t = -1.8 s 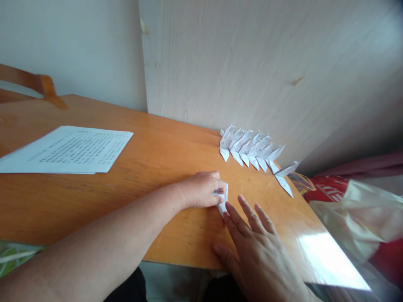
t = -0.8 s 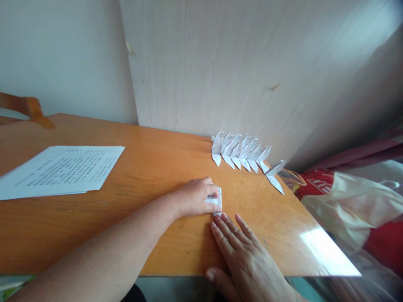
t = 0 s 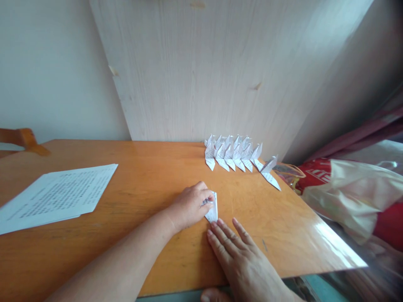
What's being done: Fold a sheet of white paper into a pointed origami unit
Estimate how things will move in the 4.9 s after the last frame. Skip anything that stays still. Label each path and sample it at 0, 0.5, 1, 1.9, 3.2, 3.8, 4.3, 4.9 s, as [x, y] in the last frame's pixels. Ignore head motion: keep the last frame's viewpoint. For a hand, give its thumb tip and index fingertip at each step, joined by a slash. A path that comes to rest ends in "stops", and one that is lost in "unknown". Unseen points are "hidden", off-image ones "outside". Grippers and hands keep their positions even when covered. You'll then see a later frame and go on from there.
left hand: [210, 204]/[213, 204] [216, 217]/[214, 202] [218, 217]/[212, 197] [216, 219]/[210, 198] [216, 224]/[210, 178] [196, 199]/[197, 198] [198, 199]/[196, 196] [203, 207]/[198, 194]
right hand: [210, 290]/[206, 235] [218, 284]/[210, 243] [221, 210]/[223, 204] [218, 194]/[220, 194] [212, 214]/[204, 212] [212, 214]/[202, 208] [220, 192]/[213, 188] [215, 203]/[215, 199]

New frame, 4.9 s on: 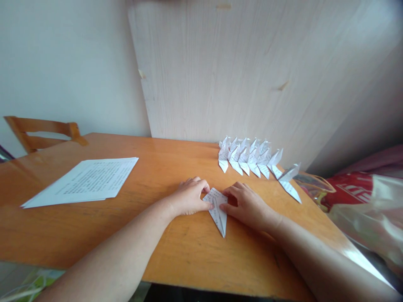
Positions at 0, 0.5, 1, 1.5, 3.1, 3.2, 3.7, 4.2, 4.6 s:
folded white origami paper: [218, 210] [219, 210] [221, 189] [217, 197] [219, 205] stops
left hand: [212, 207]/[209, 194] [218, 204]/[214, 194] [217, 185]/[214, 185] [203, 197]/[210, 199] [211, 199]/[220, 198] stops
right hand: [225, 205]/[225, 201] [227, 198]/[228, 189] [228, 190]/[232, 191] [232, 201]/[226, 199] [232, 207]/[228, 213] [232, 200]/[225, 204] [226, 196]/[221, 196] stops

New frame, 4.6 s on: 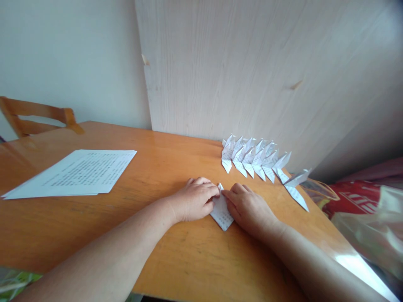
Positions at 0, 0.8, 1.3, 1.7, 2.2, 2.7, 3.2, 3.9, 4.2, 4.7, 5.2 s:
folded white origami paper: [222, 211] [222, 208] [223, 205] [222, 199] [222, 200] [221, 201] [221, 200] [219, 198] [218, 197] [217, 194] [220, 198]
left hand: [211, 203]/[220, 201] [212, 214]/[217, 211] [213, 217]/[213, 216] [213, 210]/[212, 213] [213, 205]/[216, 202] [210, 204]/[218, 200] [213, 203]/[219, 206] [210, 206]/[219, 209] [209, 207]/[219, 210] [209, 208]/[220, 210] [217, 210]/[221, 210]
right hand: [227, 201]/[223, 199] [230, 225]/[227, 222] [232, 226]/[228, 225] [232, 211]/[234, 219] [231, 208]/[232, 207] [232, 209]/[231, 206] [230, 208]/[229, 212] [221, 210]/[229, 209] [217, 212]/[228, 209] [216, 210]/[225, 210] [219, 213]/[229, 210]

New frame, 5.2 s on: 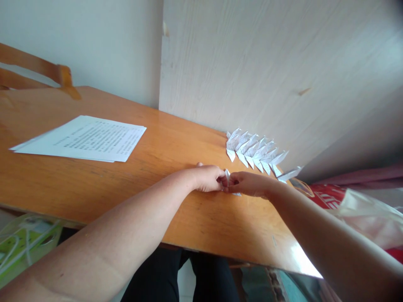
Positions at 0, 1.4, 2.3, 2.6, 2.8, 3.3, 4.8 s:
folded white origami paper: [227, 180] [228, 183] [230, 185] [235, 176] [235, 171] [238, 175] [232, 182]
left hand: [224, 190]/[227, 190] [214, 188]/[224, 188] [218, 187]/[221, 187] [232, 181]/[228, 165] [234, 186]/[232, 167] [228, 176]/[246, 171] [230, 185]/[223, 191]
right hand: [225, 193]/[233, 191] [240, 197]/[242, 192] [236, 190]/[235, 184] [237, 175]/[239, 178] [238, 172]/[241, 174] [241, 177]/[238, 176] [240, 191]/[240, 194]

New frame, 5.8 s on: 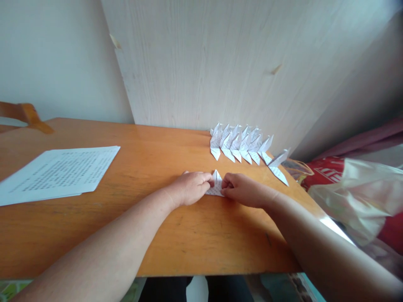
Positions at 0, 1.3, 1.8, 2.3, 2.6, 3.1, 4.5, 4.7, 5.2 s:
left hand: [210, 184]/[214, 188] [213, 190]/[213, 189] [213, 190]/[213, 188] [210, 189]/[215, 189] [205, 189]/[214, 190] [205, 194]/[212, 193] [206, 190]/[218, 191] stops
right hand: [228, 193]/[225, 192] [219, 194]/[230, 193] [218, 192]/[229, 190] [214, 197]/[218, 193] [212, 198]/[220, 194] [212, 195]/[218, 196] [224, 198]/[234, 192] [226, 198]/[235, 192] [227, 199]/[237, 190]

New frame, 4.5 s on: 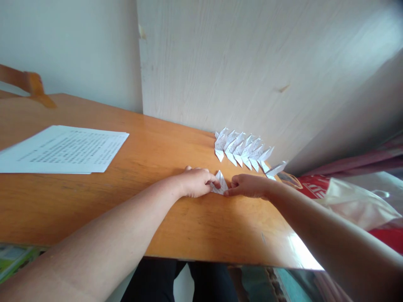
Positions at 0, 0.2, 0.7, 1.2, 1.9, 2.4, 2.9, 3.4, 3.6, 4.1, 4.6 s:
folded white origami paper: [220, 185] [221, 185] [220, 185] [220, 185] [221, 185] [223, 181] [247, 235] hidden hidden hidden hidden
left hand: [210, 187]/[220, 189] [210, 187]/[220, 189] [210, 187]/[219, 188] [211, 187]/[220, 188] [214, 194]/[214, 185] [220, 184]/[215, 185] [247, 198]/[235, 208] unknown
right hand: [226, 197]/[235, 192] [227, 197]/[236, 193] [228, 198]/[237, 192] [229, 195]/[238, 193] [230, 188]/[238, 193] [238, 193]/[241, 177] [272, 232]/[258, 228] unknown

